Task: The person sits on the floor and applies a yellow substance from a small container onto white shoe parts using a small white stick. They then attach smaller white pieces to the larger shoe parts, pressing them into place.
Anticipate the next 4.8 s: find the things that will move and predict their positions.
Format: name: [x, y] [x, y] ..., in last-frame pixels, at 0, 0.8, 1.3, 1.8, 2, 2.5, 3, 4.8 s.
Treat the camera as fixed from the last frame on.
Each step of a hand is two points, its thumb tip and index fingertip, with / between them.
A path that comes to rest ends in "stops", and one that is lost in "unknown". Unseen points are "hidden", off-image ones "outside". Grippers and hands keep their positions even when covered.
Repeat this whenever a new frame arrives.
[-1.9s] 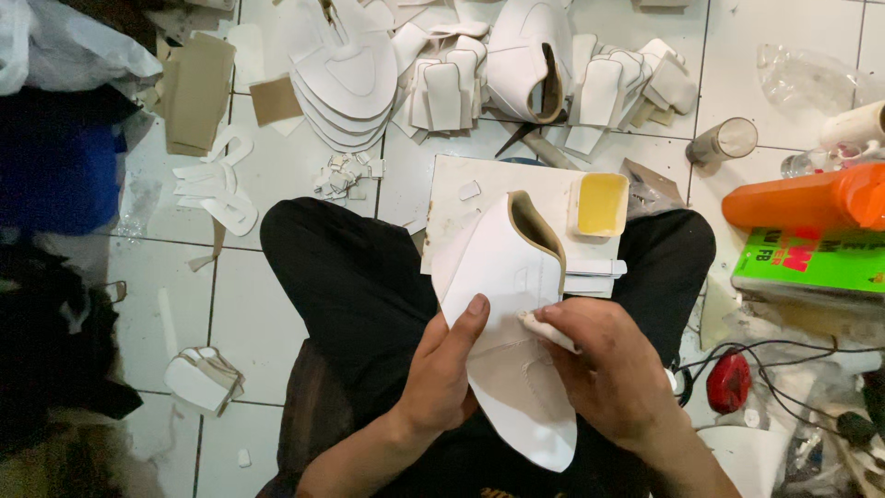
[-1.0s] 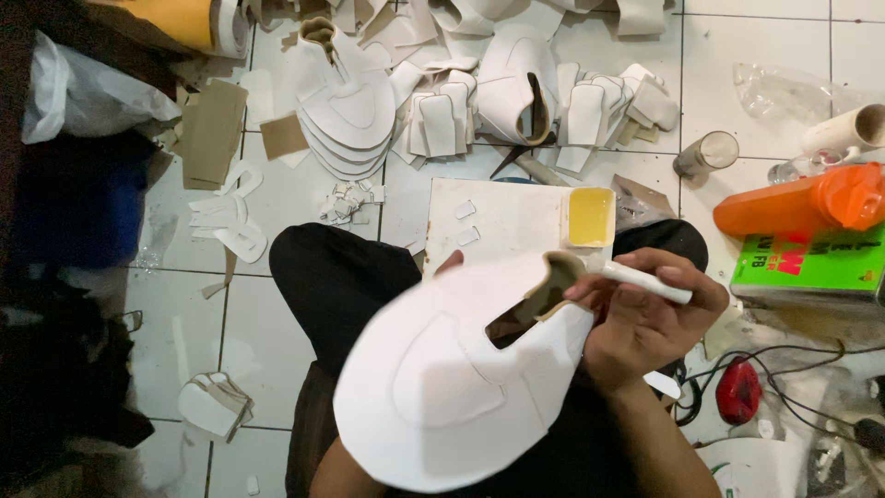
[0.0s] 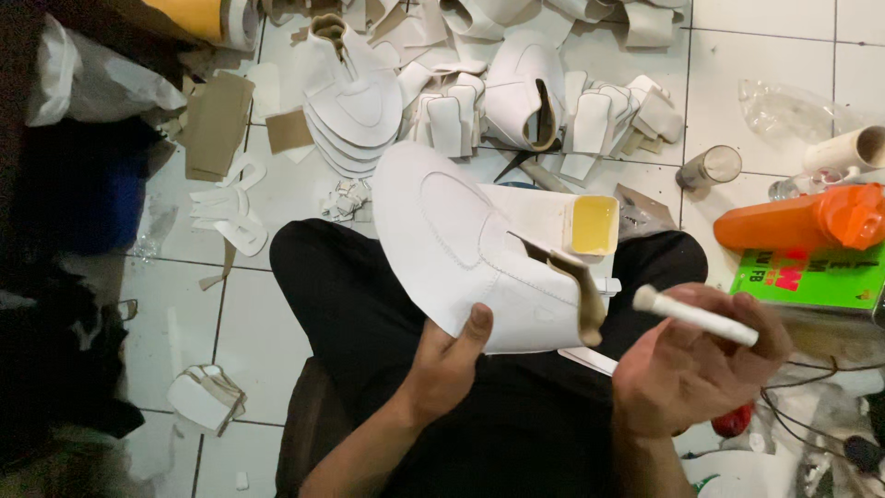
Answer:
white shoe upper: [477, 260] [486, 282] [487, 283] [488, 287] [489, 286] [471, 266] [477, 276] [466, 270]
white glue applicator stick: [696, 317] [561, 341] [558, 342] [556, 342] [557, 348] [660, 391] [561, 344] [824, 430]
left hand: [489, 316]/[496, 277] [508, 340]/[526, 337] [508, 340]/[514, 358] [508, 343]/[518, 358] [505, 341]/[519, 346] [510, 354]/[503, 293] [516, 369]/[521, 324] [496, 344]/[486, 295]
right hand: [684, 322]/[731, 312] [554, 356]/[575, 340] [555, 356]/[568, 343] [555, 358]/[565, 343] [559, 361]/[564, 349] [641, 403]/[688, 382] [560, 357]/[570, 346] [790, 388]/[824, 406]

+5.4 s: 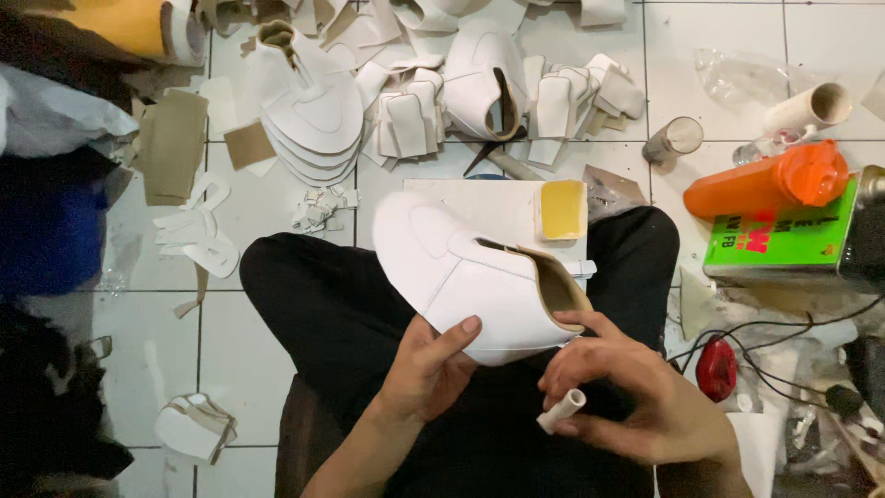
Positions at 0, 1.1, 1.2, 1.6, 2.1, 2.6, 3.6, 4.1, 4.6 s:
white shoe upper: [477, 281] [561, 34] [560, 86] stops
white glue applicator stick: [561, 411] [552, 96] [547, 111] [602, 126] [664, 313] [690, 312] [619, 230] [564, 201] [581, 229]
narrow white strip: hidden [554, 265] [554, 265] [554, 265] [554, 265] [574, 265] [483, 319] [488, 350] [487, 321]
left hand: [476, 328]/[481, 279] [381, 290]/[384, 274] [378, 289]/[382, 275] [323, 189]/[317, 178] [462, 244]/[468, 231] [572, 284]/[571, 262] [502, 296]/[522, 301] [495, 312]/[521, 321] [489, 301]/[511, 293]
right hand: [558, 436]/[555, 413] [554, 118]/[556, 97] [546, 133]/[550, 116] [595, 145]/[616, 117] [671, 324]/[676, 309] [700, 323]/[705, 311] [615, 241]/[636, 229] [559, 215]/[568, 205] [575, 240]/[591, 232]

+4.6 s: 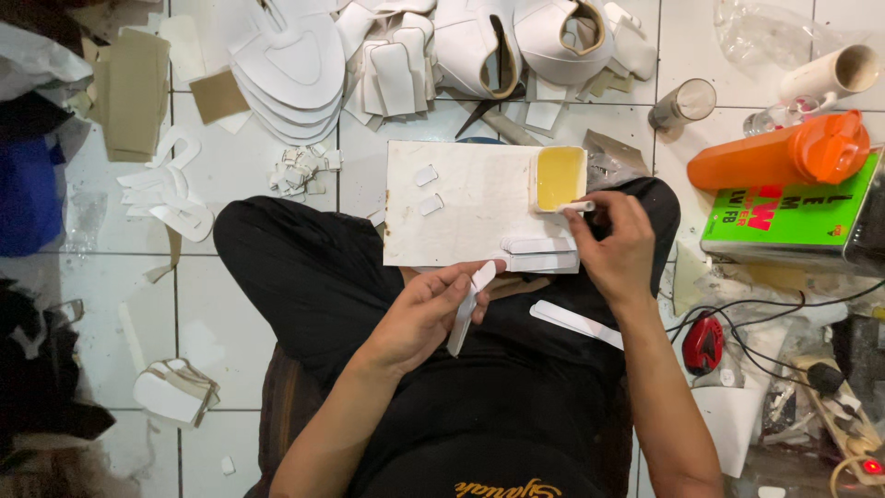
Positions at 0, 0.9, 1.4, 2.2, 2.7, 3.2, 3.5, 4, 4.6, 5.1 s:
white glue applicator stick: [575, 208] [583, 200] [571, 314] [542, 312] [533, 321] [533, 326] [534, 329] [531, 332] [671, 294] [690, 285]
narrow white strip: [467, 307] [469, 303] [488, 316] [492, 317] [492, 315] [494, 319] [490, 321] [494, 322] [465, 222] [475, 207]
left hand: [470, 287]/[495, 277] [486, 299]/[489, 285] [505, 319]/[508, 307] [497, 326]/[503, 315] [497, 325]/[504, 311] [500, 330]/[507, 316] [496, 334]/[504, 317] [498, 334]/[507, 317] [470, 201]/[467, 199] [491, 177]/[496, 183]
right hand: [569, 218]/[586, 211] [576, 213]/[595, 202] [556, 327]/[583, 305] [538, 322]/[546, 309] [533, 338]/[539, 321] [530, 341]/[540, 323] [532, 344]/[538, 325] [529, 346]/[536, 327] [667, 307]/[703, 295] [689, 295]/[715, 285]

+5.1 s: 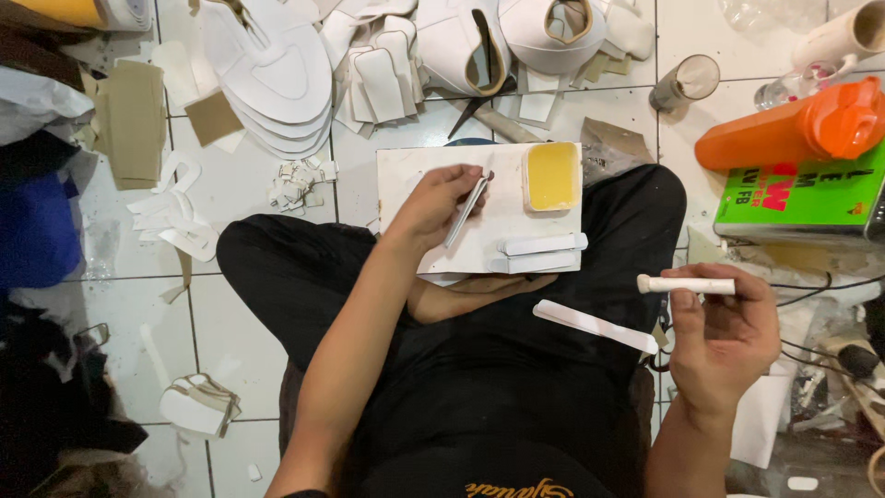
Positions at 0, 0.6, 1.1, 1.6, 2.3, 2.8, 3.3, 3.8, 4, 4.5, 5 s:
white glue applicator stick: [686, 285] [670, 293] [670, 298] [670, 297] [683, 297] [696, 296] [697, 304] [681, 305] [651, 306] [566, 324] [537, 335]
narrow white strip: [466, 212] [461, 238] [466, 220] [453, 192] [462, 162] [457, 177] stops
narrow white strip: [543, 245] [543, 245] [543, 245] [543, 245] [543, 245] [543, 245] [561, 241] [484, 289] [474, 288] [480, 353] [489, 345]
left hand: [480, 181]/[486, 186] [479, 218]/[488, 222] [463, 192]/[484, 191] [459, 171]/[469, 174] [469, 175]/[459, 149] [563, 256]/[553, 245] [567, 255]/[552, 252] [487, 260]/[509, 262] [489, 273]/[500, 283] [511, 333]/[503, 339] [507, 350]/[529, 346]
right hand: [685, 296]/[713, 284] [668, 307]/[696, 292] [667, 309]/[692, 296] [665, 308]/[692, 294] [676, 309]/[704, 294] [692, 310]/[722, 297] [693, 315]/[720, 303] [678, 315]/[703, 306] [647, 320]/[673, 304] [561, 340]/[579, 322] [532, 350]/[538, 337]

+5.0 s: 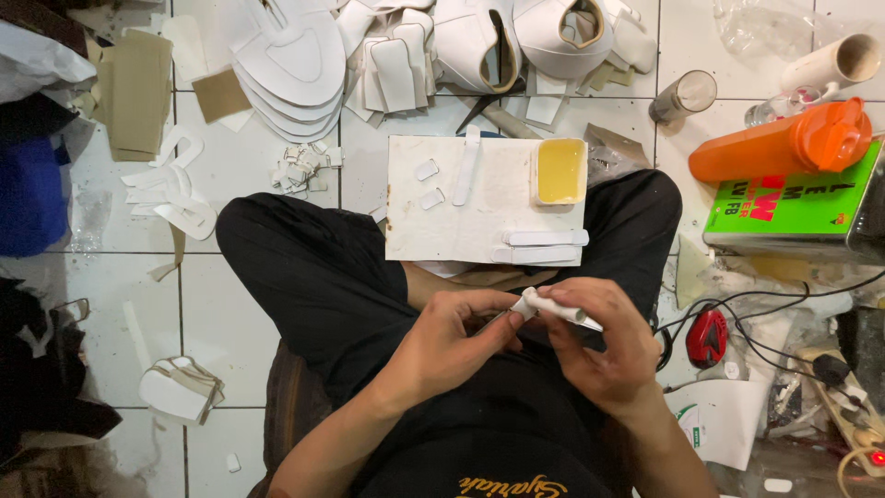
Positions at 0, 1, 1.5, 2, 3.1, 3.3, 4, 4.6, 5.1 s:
white glue applicator stick: [556, 307] [548, 312] [561, 311] [679, 283] [670, 275] [667, 271] [602, 294] [584, 301] [568, 310]
narrow white strip: [503, 321] [490, 348] [490, 349] [472, 242] [509, 170] [506, 174] [519, 236] [512, 249] [528, 257]
left hand: [523, 324]/[544, 322] [525, 328]/[542, 329] [520, 333]/[540, 329] [469, 231]/[467, 233] [508, 151]/[506, 159] [504, 151]/[503, 163] [514, 243]/[524, 236] [518, 260]/[527, 253] [527, 289]/[543, 253]
right hand: [550, 322]/[557, 309] [546, 330]/[546, 310] [557, 328]/[563, 309] [672, 291]/[707, 285] [664, 282]/[690, 273] [663, 280]/[689, 271] [592, 306]/[621, 287] [580, 317]/[599, 295] [565, 326]/[575, 305]

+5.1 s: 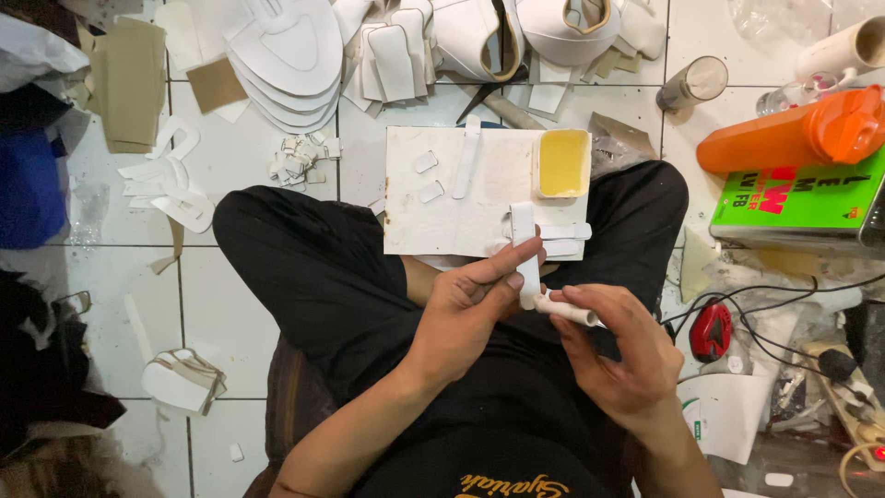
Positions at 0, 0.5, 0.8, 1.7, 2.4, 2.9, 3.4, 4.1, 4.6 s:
white glue applicator stick: [566, 310] [550, 305] [545, 306] [625, 344] [594, 317] [630, 304] [631, 304] [578, 270] [563, 272]
narrow white strip: [467, 158] [467, 158] [467, 158] [467, 158] [467, 158] [471, 146] [474, 135] [474, 194] [495, 231]
narrow white strip: [526, 255] [521, 255] [517, 255] [508, 246] [482, 229] [519, 126] [504, 155] stops
left hand: [525, 287]/[541, 249] [522, 284]/[538, 249] [519, 284]/[536, 250] [508, 274]/[523, 237] [485, 256]/[497, 225] [504, 162]/[514, 140] [474, 165]/[469, 138] [472, 182]/[466, 179] [516, 236]/[513, 252]
right hand: [563, 326]/[573, 305] [553, 326]/[551, 303] [548, 326]/[543, 303] [612, 351]/[635, 335] [591, 336]/[596, 312] [627, 318]/[638, 296] [628, 317]/[641, 298] [568, 281]/[591, 271] [552, 279]/[569, 271]

